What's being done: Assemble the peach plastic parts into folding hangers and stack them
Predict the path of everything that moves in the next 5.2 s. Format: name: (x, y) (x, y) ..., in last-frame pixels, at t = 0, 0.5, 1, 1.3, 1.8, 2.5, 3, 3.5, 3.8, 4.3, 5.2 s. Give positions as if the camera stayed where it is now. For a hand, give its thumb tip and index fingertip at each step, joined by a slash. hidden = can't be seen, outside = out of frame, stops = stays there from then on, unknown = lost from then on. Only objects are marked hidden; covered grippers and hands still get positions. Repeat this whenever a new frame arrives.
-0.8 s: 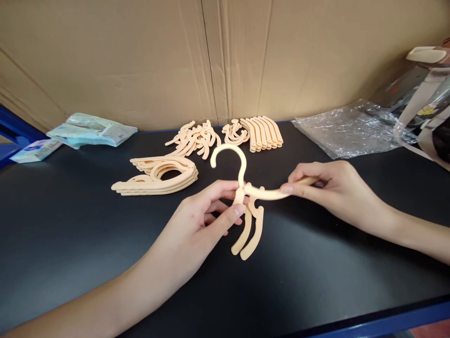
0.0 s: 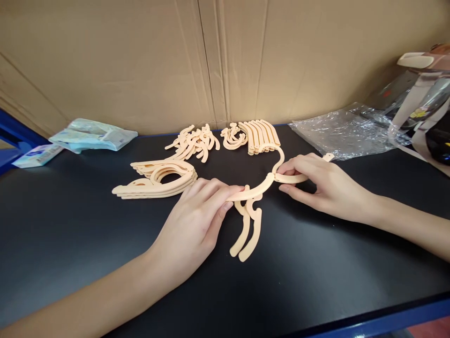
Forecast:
peach hanger body with hook and two folding arms: (273, 177) (279, 187) (284, 182) (288, 185) (296, 203) (301, 173) (296, 179) (298, 190) (296, 194) (299, 201) (298, 201)
peach curved hanger end clip: (256, 230) (256, 230) (256, 230) (256, 230) (256, 230) (256, 230) (249, 234) (241, 237) (241, 238) (247, 232) (236, 219)
peach curved hanger end clip: (245, 226) (245, 226) (245, 226) (245, 226) (245, 226) (245, 226) (242, 213) (231, 218) (233, 212) (228, 213) (231, 204)
left hand: (227, 200)/(244, 192) (224, 205)/(247, 199) (226, 203)/(245, 199) (223, 210)/(251, 204) (222, 222)/(259, 213) (233, 207)/(247, 194) (245, 227)/(259, 217) (255, 240)/(247, 216) (247, 237)/(252, 215) (236, 240)/(251, 223) (239, 222)/(236, 229)
right hand: (283, 185)/(279, 179) (281, 194)/(270, 186) (283, 189)/(278, 157) (286, 188)/(270, 168) (278, 197)/(270, 177) (293, 158)/(293, 147) (287, 164)/(281, 154) (287, 180)/(273, 172) (285, 182)/(278, 173) (296, 248)/(287, 243) (283, 230)/(280, 227)

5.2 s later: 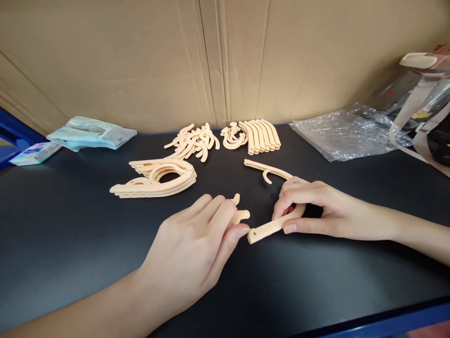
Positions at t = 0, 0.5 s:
peach curved hanger end clip: (236, 220) (236, 242)
left hand: (238, 223)/(235, 229) (268, 257)/(225, 255)
right hand: (282, 231)/(280, 228) (285, 246)/(289, 232)

